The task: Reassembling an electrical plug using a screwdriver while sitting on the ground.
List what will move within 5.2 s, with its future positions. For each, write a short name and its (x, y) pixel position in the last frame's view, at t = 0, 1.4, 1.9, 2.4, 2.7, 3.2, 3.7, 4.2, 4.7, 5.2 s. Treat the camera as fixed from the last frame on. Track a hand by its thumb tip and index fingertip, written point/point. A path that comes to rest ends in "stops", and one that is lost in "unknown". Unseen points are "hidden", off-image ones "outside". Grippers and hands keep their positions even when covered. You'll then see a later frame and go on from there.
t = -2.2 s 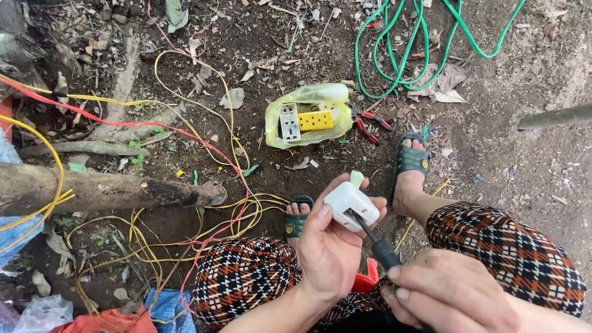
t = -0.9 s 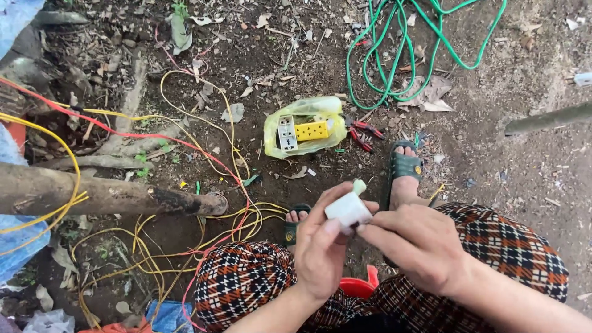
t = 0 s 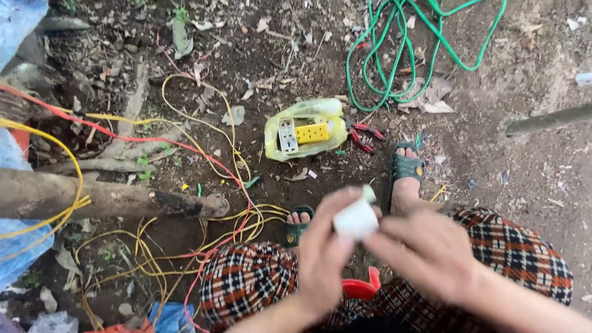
white electrical plug: (356, 218) (360, 208) (381, 187) (359, 186) (357, 188) (354, 193) (355, 194) (355, 195) (355, 196) (349, 196)
black-handled screwdriver: hidden (446, 193) (467, 174) (433, 207) (439, 206) (424, 218) (405, 206) (410, 196) (405, 200) (383, 218)
left hand: (351, 236)/(361, 192) (357, 228)/(367, 186) (381, 212)/(390, 161) (340, 176)/(362, 154) (336, 179)/(359, 157) (333, 181)/(356, 164) (337, 182)/(356, 167) (339, 186)/(360, 170) (340, 187)/(361, 170) (337, 185)/(352, 169)
right hand: (375, 243)/(370, 233) (378, 220)/(374, 220) (391, 210)/(391, 204) (392, 197)/(384, 195) (396, 202)/(388, 197) (390, 205)/(375, 212) (374, 207)/(376, 188) (375, 210)/(381, 183) (374, 211)/(374, 194) (363, 209)/(361, 194)

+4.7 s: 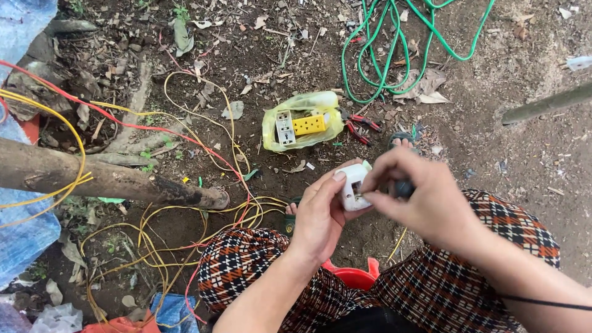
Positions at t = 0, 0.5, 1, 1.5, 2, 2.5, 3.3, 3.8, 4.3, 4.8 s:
white electrical plug: (354, 187) (349, 187) (343, 205) (336, 219) (339, 218) (324, 213) stops
black-handled screwdriver: (402, 189) (382, 207) (364, 223) (355, 235) (390, 213) (367, 236) (350, 242) stops
left hand: (340, 178)/(360, 162) (337, 176)/(352, 161) (330, 197)/(343, 184) (324, 215)/(334, 198) (320, 211)/(339, 195) (303, 210)/(320, 189) (304, 213)/(320, 191) stops
right hand: (372, 200)/(373, 183) (362, 199)/(360, 184) (353, 219)/(350, 203) (341, 228)/(335, 213) (357, 212)/(359, 197) (374, 303)/(381, 255) (346, 297)/(361, 267) stops

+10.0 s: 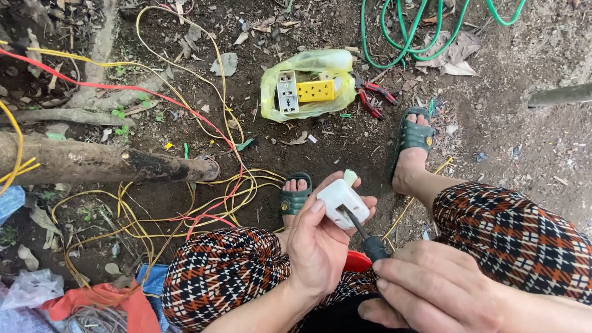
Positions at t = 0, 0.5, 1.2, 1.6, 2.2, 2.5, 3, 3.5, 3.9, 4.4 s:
white electrical plug: (343, 203) (343, 204) (340, 198) (401, 304) (318, 185) (299, 199) (298, 192) (295, 187) (295, 170) (345, 208)
black-handled screwdriver: (375, 249) (371, 246) (410, 269) (471, 228) (420, 199) hidden hidden hidden (355, 124) (469, 189)
left hand: (322, 204)/(340, 174) (321, 204)/(341, 174) (319, 198)/(338, 167) outside/(422, 286) (298, 178)/(321, 146) (270, 197)/(298, 165) (269, 189)/(297, 163) (268, 183)/(293, 160) (270, 165)/(296, 142) (327, 197)/(350, 176)
right hand: (360, 306)/(380, 281) (363, 298)/(382, 280) (375, 246)/(382, 234) (420, 298)/(414, 302) (389, 184)/(391, 177) (362, 150)/(357, 149) (346, 151)/(351, 146) (347, 150)/(350, 147) (350, 125)/(349, 119) (426, 196)/(421, 193)

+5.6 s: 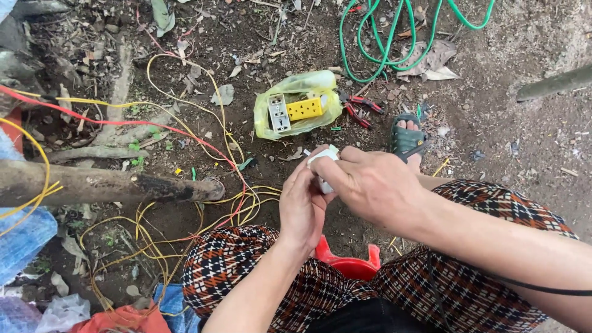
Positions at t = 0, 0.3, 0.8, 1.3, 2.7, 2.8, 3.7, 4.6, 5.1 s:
white electrical plug: (323, 167) (318, 165) (317, 171) (330, 179) (330, 190) (330, 190) (330, 189) (323, 184) (322, 183)
black-handled screwdriver: (412, 153) (406, 155) (400, 161) (350, 167) (365, 221) (364, 221) (362, 237) (348, 237) (345, 238)
left hand: (313, 164)/(325, 144) (310, 164)/(320, 141) (306, 166)/(316, 144) (311, 171)/(327, 155) (311, 185)/(333, 169) (311, 185)/(334, 169) (308, 184)/(329, 166) (304, 181)/(325, 161) (301, 180)/(321, 159)
right hand: (334, 174)/(332, 174) (326, 172)/(324, 173) (322, 172)/(314, 167) (338, 167)/(331, 151) (341, 219)/(349, 207) (339, 219)/(347, 208) (338, 225)/(347, 219) (330, 221)/(332, 210) (327, 220)/(326, 209)

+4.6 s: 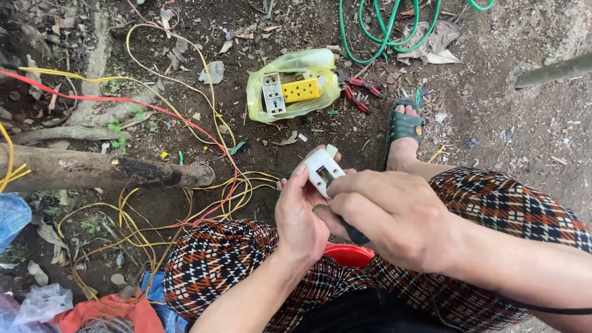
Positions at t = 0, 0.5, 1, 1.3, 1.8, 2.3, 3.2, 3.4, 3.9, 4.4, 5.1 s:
black-handled screwdriver: (352, 230) (350, 232) (353, 224) (350, 221) (349, 220) (345, 219) (346, 221) (351, 227) (346, 222) (333, 241) (349, 216)
right hand: (332, 212)/(336, 200) (330, 212)/(329, 200) (323, 208)/(340, 201) (320, 207)/(339, 199) (322, 204)/(337, 198) (318, 199)/(337, 194) (322, 203)/(338, 202) (320, 211)/(338, 203) (318, 202)/(340, 200) (317, 216)/(329, 211) (319, 197)/(341, 195)

